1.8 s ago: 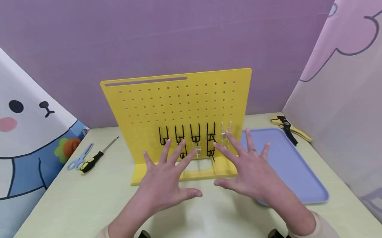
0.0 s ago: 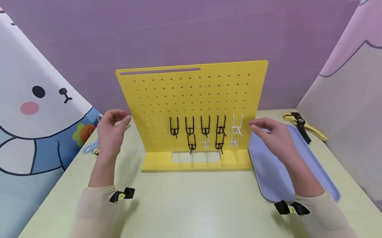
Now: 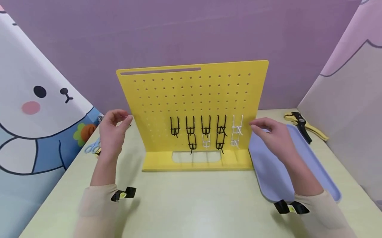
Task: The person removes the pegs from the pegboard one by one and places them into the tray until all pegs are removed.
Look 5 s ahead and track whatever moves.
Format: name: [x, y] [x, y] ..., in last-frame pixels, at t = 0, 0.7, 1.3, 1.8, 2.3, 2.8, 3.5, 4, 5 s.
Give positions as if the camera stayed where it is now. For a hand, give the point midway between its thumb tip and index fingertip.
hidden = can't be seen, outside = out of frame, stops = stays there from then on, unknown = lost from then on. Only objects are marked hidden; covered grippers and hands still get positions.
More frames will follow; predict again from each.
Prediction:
white wire peg hook: [237, 128] [237, 128] [237, 128] [238, 129] [246, 130] [258, 139] [260, 153] [260, 159] [258, 160]
left hand: [128, 114] [141, 125] stops
right hand: [251, 124] [242, 125] [240, 126] [240, 125] [249, 127] [260, 135] [263, 149] [262, 154] [268, 139]

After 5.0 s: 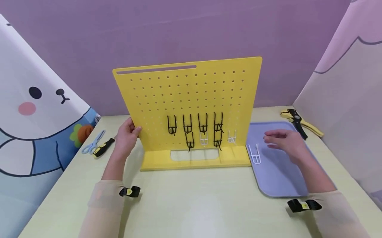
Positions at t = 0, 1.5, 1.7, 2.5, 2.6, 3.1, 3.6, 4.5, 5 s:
black wire peg hook: [218, 124] [218, 124] [217, 125] [218, 125] [219, 126] [237, 130] [255, 135] [266, 154] [266, 156]
right hand: [265, 136] [220, 125] [219, 124] [220, 123] [221, 122] [239, 126] [258, 132] [269, 150] [268, 153]

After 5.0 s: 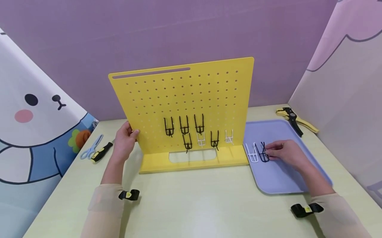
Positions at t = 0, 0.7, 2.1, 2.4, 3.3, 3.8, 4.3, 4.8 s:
black wire peg hook: [199, 126] [199, 126] [199, 126] [199, 126] [199, 126] [199, 129] [200, 129] [215, 130]
right hand: [265, 151] [262, 152] [243, 122] [224, 122] [202, 127] [200, 126] [202, 127] [217, 128]

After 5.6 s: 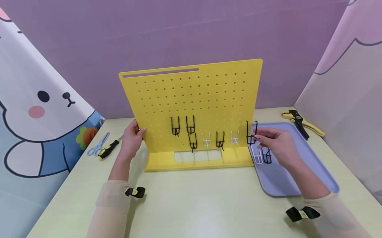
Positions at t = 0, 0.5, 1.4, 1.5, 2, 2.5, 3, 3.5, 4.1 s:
black wire peg hook: [251, 136] [271, 136] [281, 152] [280, 154] [279, 158] stops
right hand: [254, 133] [273, 134] [282, 150] [282, 152] [280, 157] [283, 151] [270, 123] [229, 123] [202, 126]

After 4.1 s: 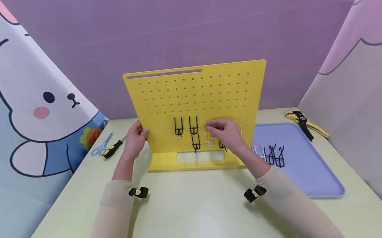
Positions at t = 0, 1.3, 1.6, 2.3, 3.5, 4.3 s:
black wire peg hook: [193, 128] [193, 129] [193, 130] [199, 128] [275, 125] [294, 139]
right hand: [205, 127] [195, 127] [195, 127] [200, 126] [279, 123] [297, 138]

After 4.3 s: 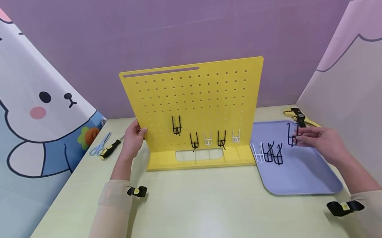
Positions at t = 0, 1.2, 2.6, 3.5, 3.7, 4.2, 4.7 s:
black wire peg hook: [292, 137] [290, 157] [287, 158] stops
right hand: [295, 136] [293, 154] [290, 125] [215, 123] [201, 127] [182, 128] [177, 127]

